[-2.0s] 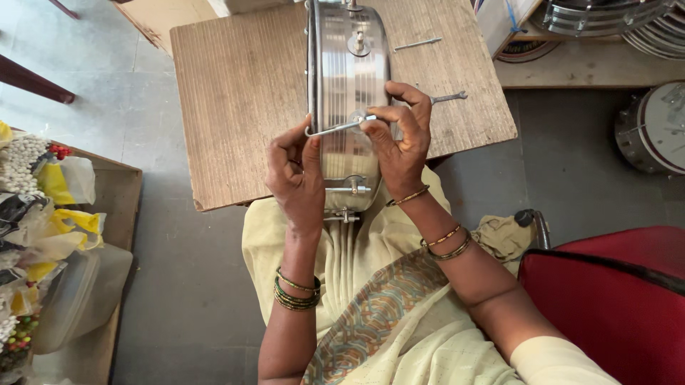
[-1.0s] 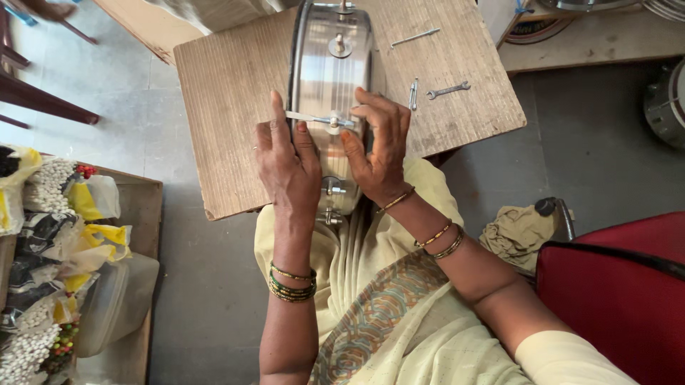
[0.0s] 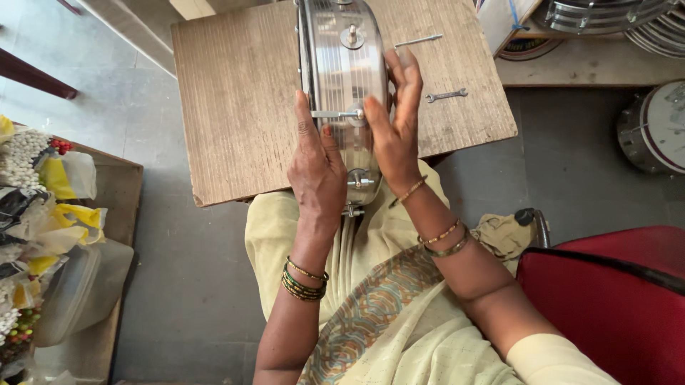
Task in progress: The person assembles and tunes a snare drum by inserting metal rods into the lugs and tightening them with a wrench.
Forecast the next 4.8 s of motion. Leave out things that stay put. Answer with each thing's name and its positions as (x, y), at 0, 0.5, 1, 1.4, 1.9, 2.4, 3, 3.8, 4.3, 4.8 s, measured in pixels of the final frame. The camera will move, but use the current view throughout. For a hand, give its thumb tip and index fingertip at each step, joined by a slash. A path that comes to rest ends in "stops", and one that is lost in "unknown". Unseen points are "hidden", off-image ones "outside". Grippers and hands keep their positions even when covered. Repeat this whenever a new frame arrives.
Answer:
chrome snare drum: (344, 96) (338, 98) (331, 105) (328, 107) stops
hooked metal tension rod: (338, 114) (334, 122) (327, 127) (324, 128) (321, 127) (322, 130) (320, 133) (325, 132) stops
left hand: (325, 126)/(293, 92) (320, 136)/(290, 102) (313, 141)/(277, 112) (311, 142)/(273, 114) (309, 139)/(275, 114) (311, 143)/(279, 118) stops
right hand: (370, 101)/(405, 54) (360, 88)/(390, 47) (356, 123)/(357, 118) (353, 127)/(358, 110) (349, 128)/(352, 113) (348, 129)/(352, 120) (348, 131)/(349, 120) (350, 129)/(351, 117) (350, 128)/(353, 116) (343, 135)/(349, 123)

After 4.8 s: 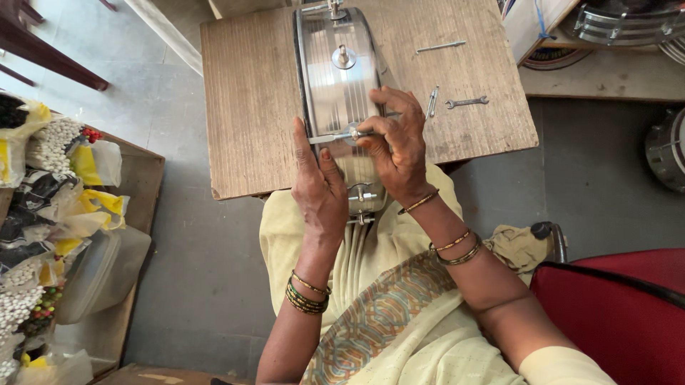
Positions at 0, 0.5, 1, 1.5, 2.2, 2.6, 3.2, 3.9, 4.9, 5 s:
chrome snare drum: (340, 111) (344, 113) (340, 117) (342, 117) (349, 106) (367, 88) (365, 90) (356, 116) (348, 128) (349, 127)
hooked metal tension rod: (339, 137) (340, 140) (334, 140) (337, 138) (350, 157) (365, 143) (359, 148) (352, 177) stops
hooked metal tension rod: (435, 101) (435, 101) (435, 101) (435, 101) (435, 101) (435, 101) (439, 96) (442, 39) (381, 83) (364, 98)
left hand: (324, 150)/(292, 121) (324, 153)/(292, 123) (320, 152)/(288, 122) (322, 151)/(291, 122) (313, 92)/(301, 66) (328, 74)/(319, 53) (326, 80)/(315, 60) (314, 96)/(300, 76) (315, 110)/(299, 86) (316, 111)/(299, 86)
right hand: (356, 138)/(363, 126) (355, 143)/(363, 131) (351, 144)/(358, 133) (352, 141)/(357, 129) (396, 146)/(402, 131) (443, 121)/(446, 113) (440, 107)/(443, 103) (467, 24)/(467, 20) (396, 75)/(395, 63) (389, 97)/(393, 86)

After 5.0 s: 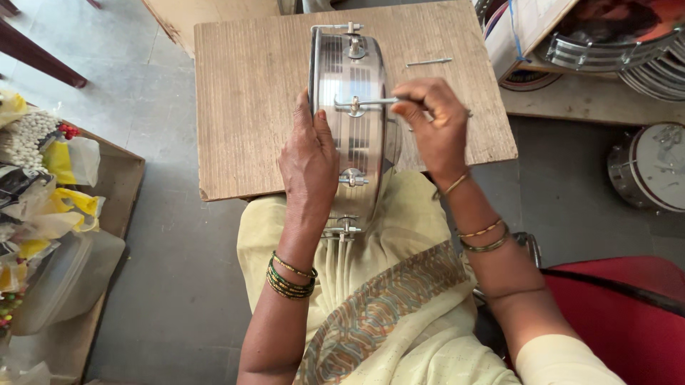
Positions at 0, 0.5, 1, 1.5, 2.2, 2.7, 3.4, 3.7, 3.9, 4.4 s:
hooked metal tension rod: (368, 103) (344, 100) (344, 98) (346, 100) (344, 104) (342, 101) (344, 112) stops
right hand: (393, 103)/(398, 92) (371, 106)/(380, 103) (375, 110)/(380, 99) (374, 105)/(379, 98) (382, 86)/(393, 66) (381, 96)/(416, 44) (371, 84)/(392, 52) (365, 111)/(367, 106) (364, 112)/(369, 102) (361, 109)/(369, 100)

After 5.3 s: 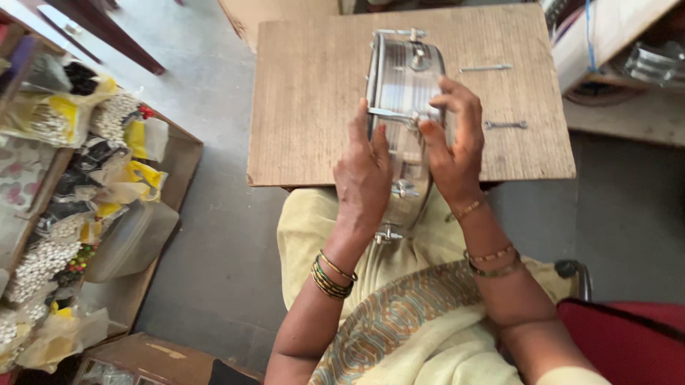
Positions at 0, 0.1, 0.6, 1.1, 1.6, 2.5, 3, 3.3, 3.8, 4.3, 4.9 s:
chrome snare drum: (406, 130) (403, 133) (406, 136) (403, 136) (398, 134) (397, 133) (399, 149) (390, 151) (384, 167) (365, 139) (395, 110)
hooked metal tension rod: (401, 190) (401, 190) (401, 190) (401, 190) (401, 190) (401, 190) (394, 212) (376, 209) (370, 246) (369, 238) (398, 213)
hooked metal tension rod: (396, 115) (396, 115) (398, 115) (396, 114) (391, 117) (388, 116) (401, 140) (378, 137) (369, 184) (362, 191) (386, 171)
left hand: (383, 130)/(361, 101) (382, 130)/(358, 98) (384, 131)/(360, 99) (381, 130)/(357, 99) (375, 133)/(351, 101) (373, 134)/(349, 100) (376, 103)/(362, 97) (355, 101)/(342, 89) (340, 141)/(332, 119) (334, 146)/(316, 120) (354, 121)/(340, 98)
right hand: (420, 117)/(430, 109) (419, 123)/(427, 114) (416, 118)/(429, 112) (417, 116)/(422, 111) (406, 122)/(418, 111) (412, 121)/(416, 113) (434, 137)/(437, 120) (441, 169)/(428, 181) (424, 194)/(407, 194) (419, 164)/(402, 163) (479, 153)/(482, 145)

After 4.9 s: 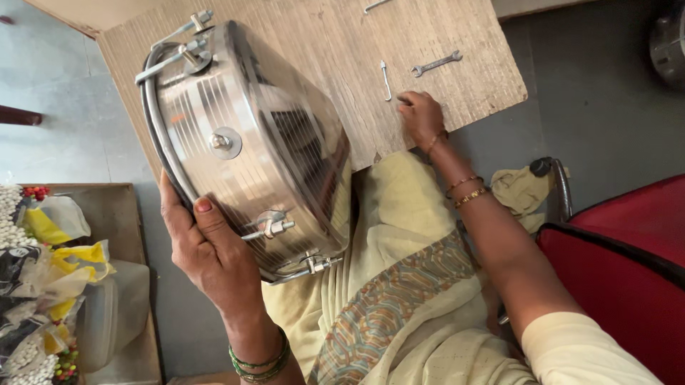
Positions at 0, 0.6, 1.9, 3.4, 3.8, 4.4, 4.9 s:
chrome snare drum: (246, 152) (255, 145) (266, 182) stops
hooked metal tension rod: (303, 271) (299, 266) (293, 297) stops
hooked metal tension rod: (267, 231) (274, 223) (265, 275) stops
hooked metal tension rod: (386, 81) (386, 81) (241, 203) (234, 167) (230, 161) (231, 171) (235, 176)
left hand: (196, 196)/(165, 173) (206, 186)/(180, 158) (238, 187)/(194, 156) (233, 190)/(184, 163) (237, 190)/(189, 161) (237, 190)/(176, 160) (236, 185)/(181, 155)
right hand: (400, 106)/(399, 95) (392, 105)/(392, 96) (264, 157)/(252, 135) (276, 155)/(285, 132) (273, 155)/(281, 132) (283, 141)/(281, 128) (276, 157)/(278, 141)

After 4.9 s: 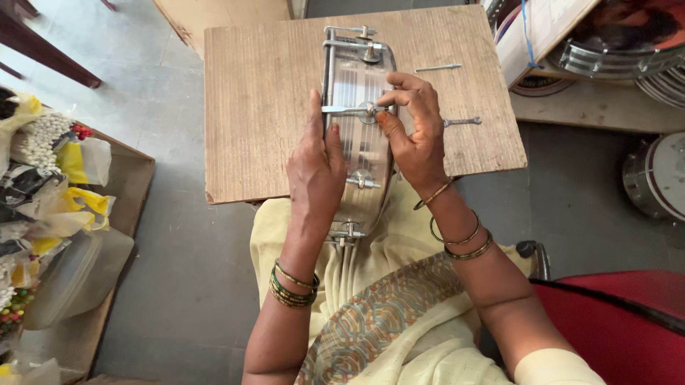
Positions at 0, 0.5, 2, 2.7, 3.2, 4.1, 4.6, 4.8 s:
left hand: (333, 128)/(310, 90) (333, 128)/(300, 85) (328, 128)/(312, 98) (326, 134)/(309, 104) (328, 137)/(310, 106) (330, 141)/(312, 112) (328, 136)/(310, 105) (329, 134)/(308, 98)
right hand: (377, 112)/(383, 101) (370, 108)/(376, 102) (374, 117)/(378, 107) (373, 120)/(377, 108) (369, 119)/(379, 112) (370, 123)/(374, 114) stops

